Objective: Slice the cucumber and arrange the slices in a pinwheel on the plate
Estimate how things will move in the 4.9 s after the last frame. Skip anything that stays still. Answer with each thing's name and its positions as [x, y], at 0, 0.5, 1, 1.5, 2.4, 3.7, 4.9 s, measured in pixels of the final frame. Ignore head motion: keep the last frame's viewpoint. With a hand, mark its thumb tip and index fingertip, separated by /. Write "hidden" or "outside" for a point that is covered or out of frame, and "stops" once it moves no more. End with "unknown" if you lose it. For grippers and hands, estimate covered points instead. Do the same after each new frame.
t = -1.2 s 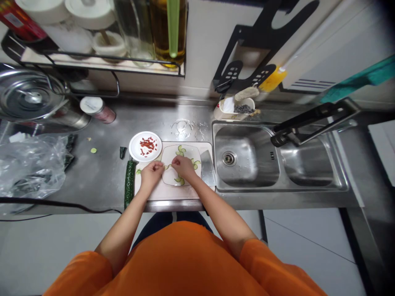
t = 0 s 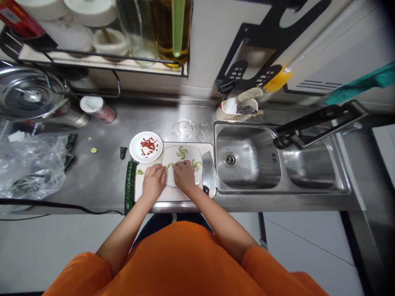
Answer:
thin cucumber slice: [157, 165] [157, 165] [157, 165] [157, 165] [158, 167] [170, 173] [168, 167]
left hand: [165, 172]/[166, 167] [169, 178]/[169, 168] [169, 178]/[168, 168] [164, 175]/[166, 167] [156, 168]/[155, 167] [170, 170]/[168, 168] [165, 162]/[168, 159]

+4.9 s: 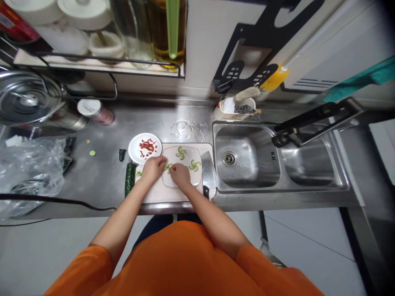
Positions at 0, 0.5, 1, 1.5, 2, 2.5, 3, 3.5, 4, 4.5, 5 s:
small red chili piece: hidden hidden hidden hidden hidden hidden [141, 150] [160, 161] [169, 167] stops
left hand: [164, 163]/[167, 160] [164, 163]/[167, 161] [164, 163]/[167, 161] [165, 163]/[167, 162] [162, 162]/[163, 161] [140, 151]/[139, 151] [141, 149]/[140, 149] [158, 163]/[158, 163] [167, 168]/[167, 169] stops
right hand: [174, 168]/[171, 172] [173, 168]/[172, 169] [172, 167]/[171, 168] [172, 168]/[172, 169] [176, 168]/[175, 170] [190, 177]/[187, 178] [191, 179]/[189, 181] [188, 178]/[187, 180] [181, 175]/[179, 173] [173, 171]/[169, 167] [173, 171]/[169, 166]

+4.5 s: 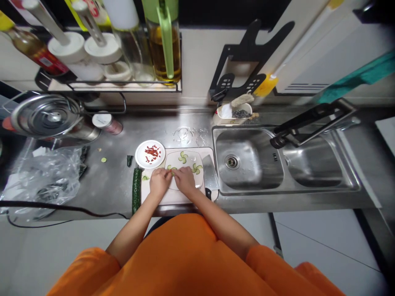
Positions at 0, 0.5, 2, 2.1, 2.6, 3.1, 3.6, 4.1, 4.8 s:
left hand: [170, 172]/[170, 172] [169, 171]/[170, 171] [169, 172]/[170, 171] [169, 172]/[170, 171] [169, 172]/[170, 171] [169, 172]/[171, 172] [168, 172]/[169, 171] [159, 167]/[159, 165] [150, 154]/[149, 151]

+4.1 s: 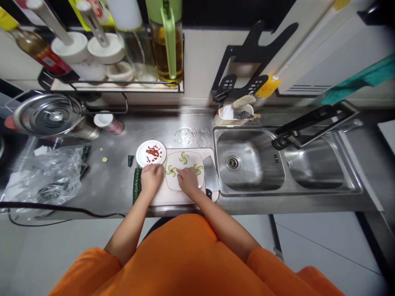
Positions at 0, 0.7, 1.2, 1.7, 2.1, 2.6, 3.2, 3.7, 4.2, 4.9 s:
small red chili piece: hidden hidden [151, 154] [171, 157] [184, 157] stops
left hand: [160, 167]/[160, 165] [151, 154]/[150, 151] [151, 154]/[151, 153] [168, 158]/[169, 158] [182, 158]/[184, 157] [183, 158]/[185, 158] [182, 158]/[184, 157] [182, 158]/[184, 157] [182, 158]/[184, 157] [178, 160]/[180, 158]
right hand: [179, 175]/[176, 171] [182, 176]/[180, 174] [182, 176]/[180, 174] [186, 172]/[183, 169] [189, 164]/[187, 162] [187, 162]/[185, 160] [187, 162]/[185, 159] [187, 162]/[185, 159] [189, 163]/[186, 159] [188, 155]/[187, 158]

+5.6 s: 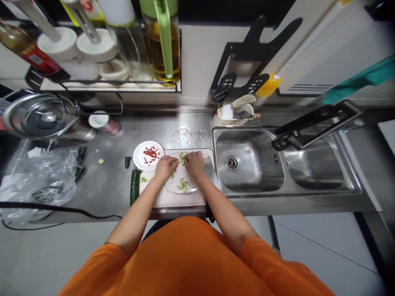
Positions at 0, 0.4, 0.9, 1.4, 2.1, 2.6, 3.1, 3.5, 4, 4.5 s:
small red chili piece: hidden hidden hidden hidden hidden hidden [157, 160] [191, 177] [194, 177] [197, 171]
left hand: [175, 162]/[177, 161] [177, 161]/[179, 159] [180, 161]/[183, 159] [180, 161]/[182, 159] [157, 162]/[158, 160] [150, 155]/[150, 155] [157, 160]/[157, 160] [186, 177]/[188, 178] [191, 178]/[193, 178] [194, 172]/[195, 171]
right hand: [186, 157]/[185, 159] [184, 159]/[184, 160] [185, 158]/[184, 160] [187, 158]/[185, 159] [190, 167]/[187, 165] [188, 176]/[186, 176] [193, 177]/[190, 176] [195, 180]/[192, 177] [197, 178]/[195, 179] [200, 172]/[198, 173]

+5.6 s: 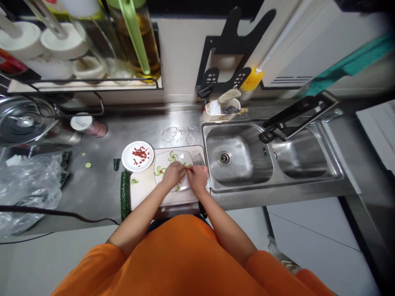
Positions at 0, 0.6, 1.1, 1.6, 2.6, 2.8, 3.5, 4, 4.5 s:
small red chili piece: hidden hidden hidden hidden [149, 161] [167, 170] [175, 178] [174, 181] [175, 183]
left hand: [185, 170]/[187, 169] [184, 170]/[186, 168] [175, 168]/[177, 165] [140, 159]/[139, 159] [148, 161]/[148, 162] [166, 171]/[167, 172] [173, 179]/[172, 182] [172, 182]/[172, 184] [173, 185]/[173, 185]
right hand: [189, 170]/[188, 170] [190, 169]/[189, 170] [192, 171]/[191, 171] [188, 174]/[186, 174] [183, 175]/[182, 174] [179, 174]/[177, 171] [179, 178]/[176, 180] [178, 180]/[177, 184] [179, 182]/[178, 185]

